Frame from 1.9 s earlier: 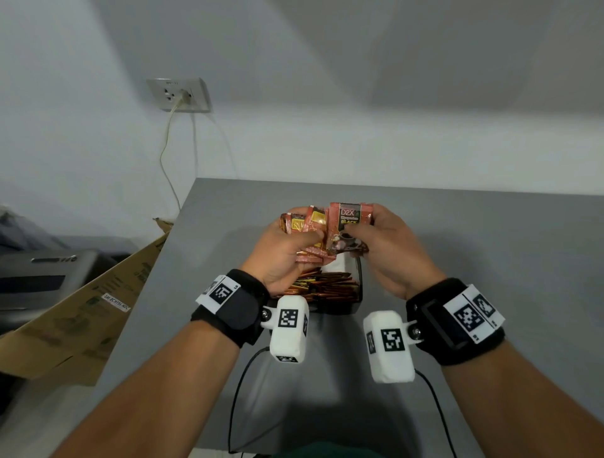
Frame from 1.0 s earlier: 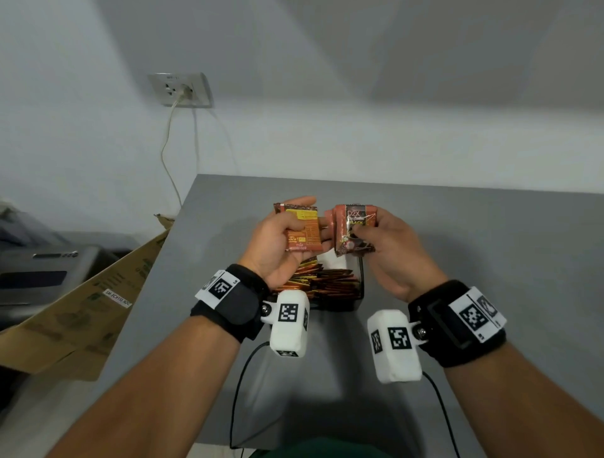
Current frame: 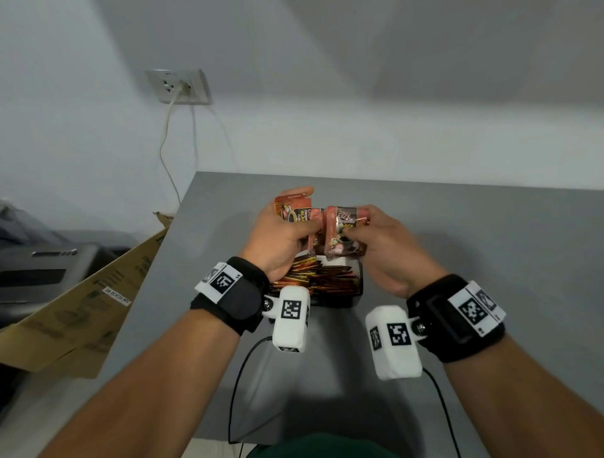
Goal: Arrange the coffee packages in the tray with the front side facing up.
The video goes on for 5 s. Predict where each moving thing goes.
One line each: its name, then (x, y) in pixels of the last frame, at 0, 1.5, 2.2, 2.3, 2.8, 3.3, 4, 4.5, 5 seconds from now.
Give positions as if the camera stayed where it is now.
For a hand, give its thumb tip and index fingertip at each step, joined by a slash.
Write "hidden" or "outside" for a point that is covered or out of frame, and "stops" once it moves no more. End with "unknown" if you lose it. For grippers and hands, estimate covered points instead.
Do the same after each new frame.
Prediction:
bunch of orange coffee sachets: (324, 228) (335, 222) (326, 219) (324, 221) (321, 230) (310, 230) (312, 224) (273, 230) (274, 233)
left hand: (319, 228)/(315, 194) (312, 221)/(312, 211) (330, 208)/(346, 212) (330, 210)/(348, 215) (341, 241)/(344, 212) (319, 221)/(320, 191) (320, 216)/(318, 195) (277, 226)/(280, 207) (278, 229)/(280, 211)
right hand: (344, 233)/(338, 216) (353, 217)/(349, 201) (329, 215)/(322, 198) (322, 220)/(337, 185) (312, 271)/(305, 202) (292, 267)/(291, 212) (332, 207)/(325, 198) (347, 223)/(339, 226) (352, 222)/(345, 225)

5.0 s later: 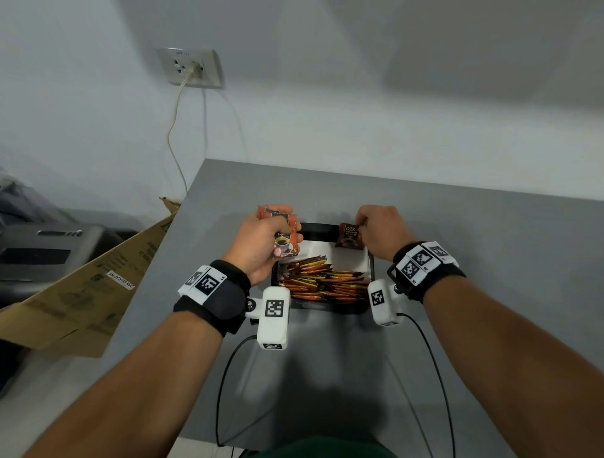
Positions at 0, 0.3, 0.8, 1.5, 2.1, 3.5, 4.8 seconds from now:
bunch of orange coffee sachets: (284, 233) (284, 235) (303, 223) (274, 224) (276, 224) (247, 214) (252, 218)
left hand: (288, 230)/(292, 210) (286, 236)/(296, 215) (319, 228)/(306, 201) (287, 223)/(282, 208) (287, 230)/(287, 210) (265, 217)/(256, 204) (270, 222)/(264, 209)
right hand: (367, 225)/(358, 227) (369, 226)/(361, 224) (321, 213)/(316, 211) (340, 219)/(327, 223) (340, 216)/(327, 220) (314, 214)/(299, 219) (312, 215)/(299, 215)

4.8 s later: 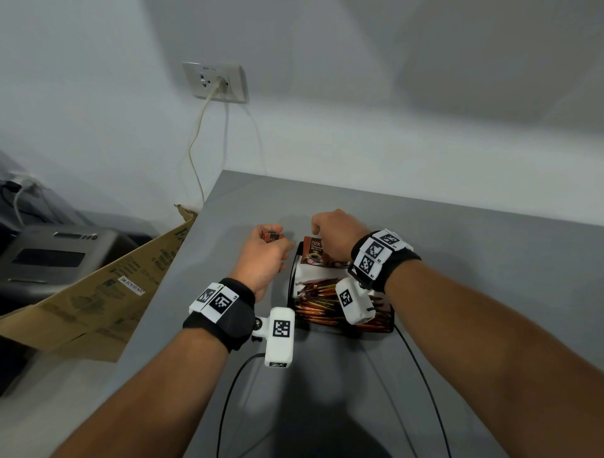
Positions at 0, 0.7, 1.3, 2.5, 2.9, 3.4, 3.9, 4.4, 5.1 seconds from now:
bunch of orange coffee sachets: (272, 237) (281, 238) (292, 241) (291, 246) (323, 238) (303, 243) (302, 243) (308, 249) (294, 238)
left hand: (290, 242)/(284, 228) (291, 247)/(289, 232) (303, 250)/(301, 231) (296, 254)/(302, 232) (342, 251)/(339, 227) (319, 249)/(316, 233) (318, 249)/(314, 234) (311, 252)/(317, 233) (298, 243)/(306, 231)
right hand: (331, 235)/(318, 234) (379, 245)/(374, 239) (388, 242)/(374, 244) (350, 237)/(348, 237) (344, 234)/(339, 231) (387, 247)/(373, 251) (387, 248)/(376, 251) (383, 245)/(374, 242) (352, 243)/(343, 246)

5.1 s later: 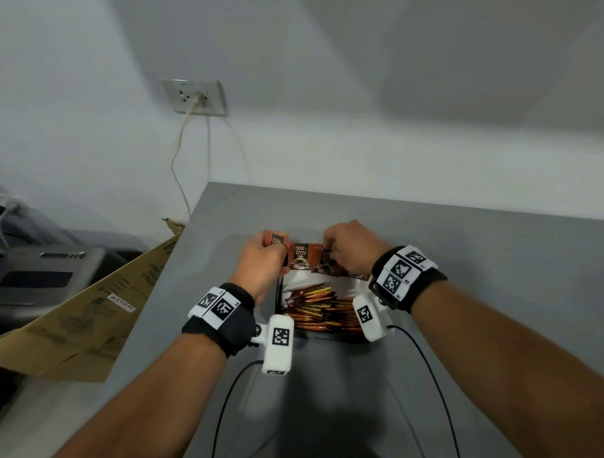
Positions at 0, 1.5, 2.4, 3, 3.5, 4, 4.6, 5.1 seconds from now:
bunch of orange coffee sachets: hidden hidden (305, 294) (297, 285) (305, 270) (324, 255) (340, 265) (337, 259)
left hand: (282, 251)/(289, 238) (258, 260)/(259, 243) (280, 279)/(281, 262) (277, 286)/(280, 270) (279, 275)/(275, 259) (335, 239)/(349, 222) (344, 265)/(361, 243) (342, 264)/(343, 245)
right hand: (336, 247)/(327, 251) (306, 250)/(298, 256) (311, 291)/(306, 278) (307, 290)/(297, 274) (316, 267)/(311, 269) (326, 255)/(324, 242) (327, 295)/(331, 226) (381, 244)/(374, 231)

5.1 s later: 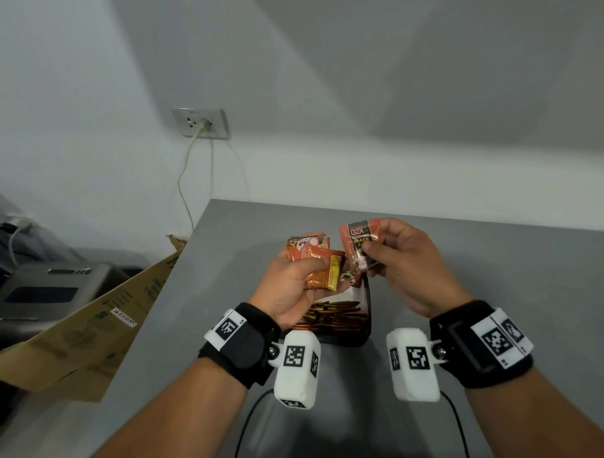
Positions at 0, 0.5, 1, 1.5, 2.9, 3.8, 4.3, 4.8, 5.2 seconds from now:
bunch of orange coffee sachets: (326, 261) (316, 256) (328, 253) (340, 267) (342, 266) (355, 261) (340, 267) (325, 268) (328, 275)
left hand: (330, 265)/(331, 248) (328, 234)/(328, 239) (329, 257)/(332, 242) (342, 284)/(338, 263) (318, 256)/(341, 257) (317, 270)/(321, 260) (317, 253)/(332, 251) (337, 251)/(352, 258) (333, 276)/(346, 259)
right hand: (364, 246)/(358, 234) (346, 260)/(337, 252) (347, 254)/(335, 244) (359, 265)/(344, 260) (361, 263)/(351, 251) (377, 256)/(364, 239) (353, 278)/(341, 256) (337, 277)/(332, 248) (321, 308)/(308, 245)

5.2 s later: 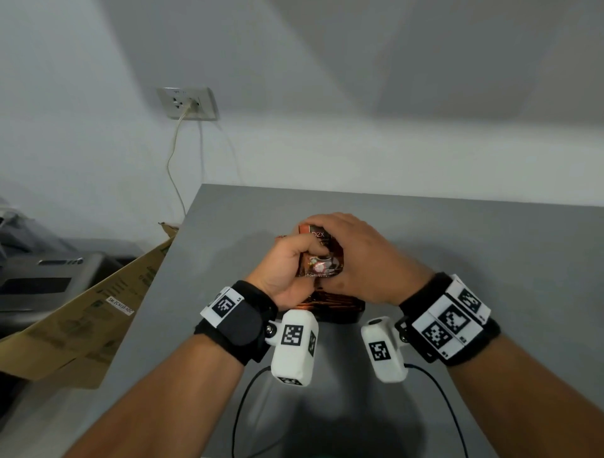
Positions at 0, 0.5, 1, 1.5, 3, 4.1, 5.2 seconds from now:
bunch of orange coffee sachets: (322, 251) (305, 231) (270, 221) (273, 236) (265, 241) (280, 237) (247, 242)
orange coffee sachet: hidden hidden (340, 225) (341, 250) hidden (343, 248) hidden
left hand: (327, 252)/(339, 235) (321, 238)/(310, 201) (285, 218)/(276, 202) (286, 237)/(280, 224) (276, 243)/(273, 231) (292, 247)/(283, 221) (260, 243)/(255, 234)
right hand: (315, 284)/(301, 223) (331, 210)/(325, 181) (354, 217)/(347, 217) (354, 246)/(346, 246) (323, 243)/(315, 245) (294, 225)/(290, 218) (299, 239)/(294, 245)

